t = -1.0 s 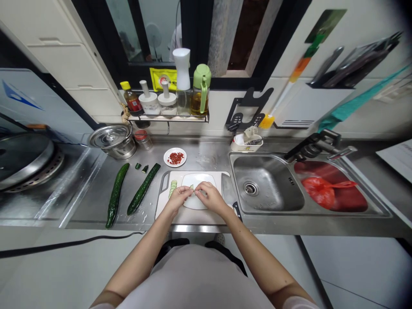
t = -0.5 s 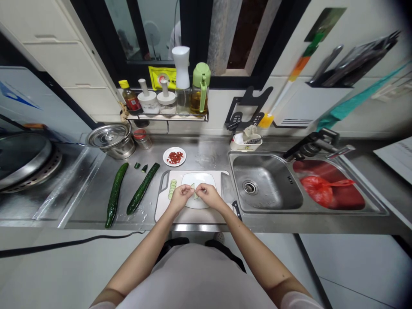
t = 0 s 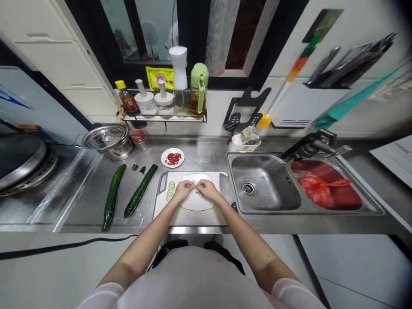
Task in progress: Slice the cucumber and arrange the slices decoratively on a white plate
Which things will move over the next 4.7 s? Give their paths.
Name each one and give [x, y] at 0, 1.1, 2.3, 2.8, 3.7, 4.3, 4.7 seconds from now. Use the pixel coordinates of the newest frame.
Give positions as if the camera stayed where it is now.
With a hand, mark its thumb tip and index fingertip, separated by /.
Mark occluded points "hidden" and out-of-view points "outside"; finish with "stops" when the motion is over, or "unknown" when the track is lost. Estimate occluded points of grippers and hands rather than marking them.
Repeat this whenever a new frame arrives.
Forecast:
thin cucumber slice: [195, 185] [195, 177] stops
left hand: [197, 184]/[194, 186] [193, 178]/[194, 176] [194, 177]/[195, 176] [194, 177]/[194, 176] [194, 178]/[194, 177] [194, 177]/[195, 176] [180, 182]/[180, 178]
right hand: [198, 187]/[197, 189] [199, 179]/[199, 180] [198, 182]/[197, 182] [197, 182]/[197, 182] [199, 183]/[197, 182] [200, 181]/[198, 179] [209, 185]/[207, 183]

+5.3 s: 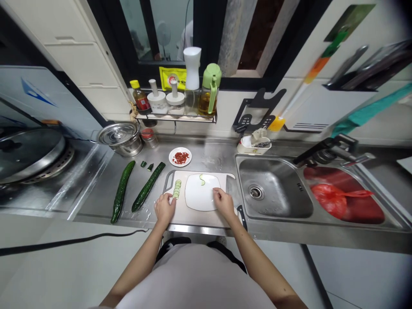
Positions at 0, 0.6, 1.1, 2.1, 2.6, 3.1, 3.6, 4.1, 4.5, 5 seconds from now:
thin cucumber slice: [174, 197] [179, 192] [194, 191] [195, 189] [196, 189] [197, 189] [199, 190] [201, 186] [202, 181] [203, 177]
left hand: [174, 198]/[172, 197] [179, 191]/[176, 191] [192, 190]/[190, 186] [198, 190]/[194, 193] [199, 190]/[196, 191] [198, 190]/[195, 191] [199, 191]/[197, 188] [201, 188]/[198, 186] [199, 182]/[200, 181] [198, 179]/[200, 179]
right hand: [216, 191]/[213, 190] [213, 192]/[210, 192] [197, 190]/[196, 189] [199, 190]/[199, 192] [200, 191]/[200, 193] [200, 192]/[200, 193] [200, 192]/[201, 194] [203, 187]/[205, 188] [208, 180]/[205, 181] [208, 177]/[205, 178]

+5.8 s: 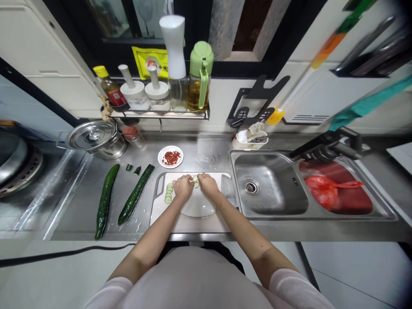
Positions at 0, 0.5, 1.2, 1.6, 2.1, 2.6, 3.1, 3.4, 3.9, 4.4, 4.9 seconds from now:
thin cucumber slice: [168, 200] [168, 200] [168, 200] [168, 200] [168, 200] [168, 200] [168, 200] [169, 199] [181, 198] [189, 197] [190, 194]
left hand: [191, 182]/[192, 181] [195, 180]/[192, 182] [195, 180]/[192, 180] [195, 179]/[192, 180] [173, 187]/[172, 186] [161, 206]/[161, 204] [165, 203]/[163, 201] [167, 202]/[165, 201] [180, 199]/[177, 197] [184, 193]/[187, 201] [192, 200]/[188, 200]
right hand: [201, 180]/[198, 179] [203, 179]/[203, 178] [202, 179]/[202, 179] [209, 178]/[207, 179] [222, 184]/[220, 183] [221, 194]/[219, 193] [220, 199]/[219, 197] [218, 201]/[216, 199] [199, 199]/[197, 196] [194, 198]/[191, 199] [194, 200]/[192, 200]

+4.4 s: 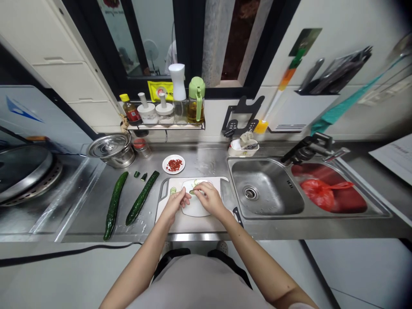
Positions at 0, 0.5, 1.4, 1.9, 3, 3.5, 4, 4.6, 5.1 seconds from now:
thin cucumber slice: [191, 192] [192, 190] [196, 189] [208, 198] [209, 194] stops
left hand: [187, 187]/[189, 197] [193, 193]/[190, 195] [198, 193]/[194, 190] [208, 200]/[207, 194] [207, 196]/[209, 193] stops
right hand: [195, 191]/[193, 193] [196, 193]/[193, 194] [199, 194]/[199, 196] [210, 200]/[211, 203] [214, 200]/[212, 201] [213, 202]/[211, 200] stops

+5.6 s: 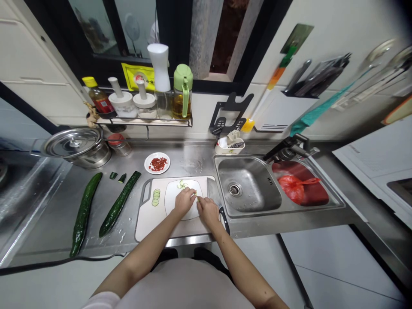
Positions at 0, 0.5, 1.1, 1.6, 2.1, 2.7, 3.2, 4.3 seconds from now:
thin cucumber slice: [155, 203] [155, 202] [154, 202] [172, 205] [173, 206] [173, 206] [173, 205] [194, 194]
left hand: [194, 195]/[195, 194] [166, 201]/[166, 200] [154, 204]/[152, 203] [170, 203]/[169, 199] [171, 205]/[171, 204] [168, 200]/[175, 214] [176, 207]/[172, 211] [193, 198]/[191, 196]
right hand: [198, 202]/[198, 198] [204, 201]/[201, 197] [204, 203]/[200, 199] [178, 202]/[177, 200] [175, 203]/[176, 205] [176, 203]/[178, 205] [177, 206]/[179, 209] [197, 195]/[196, 196]

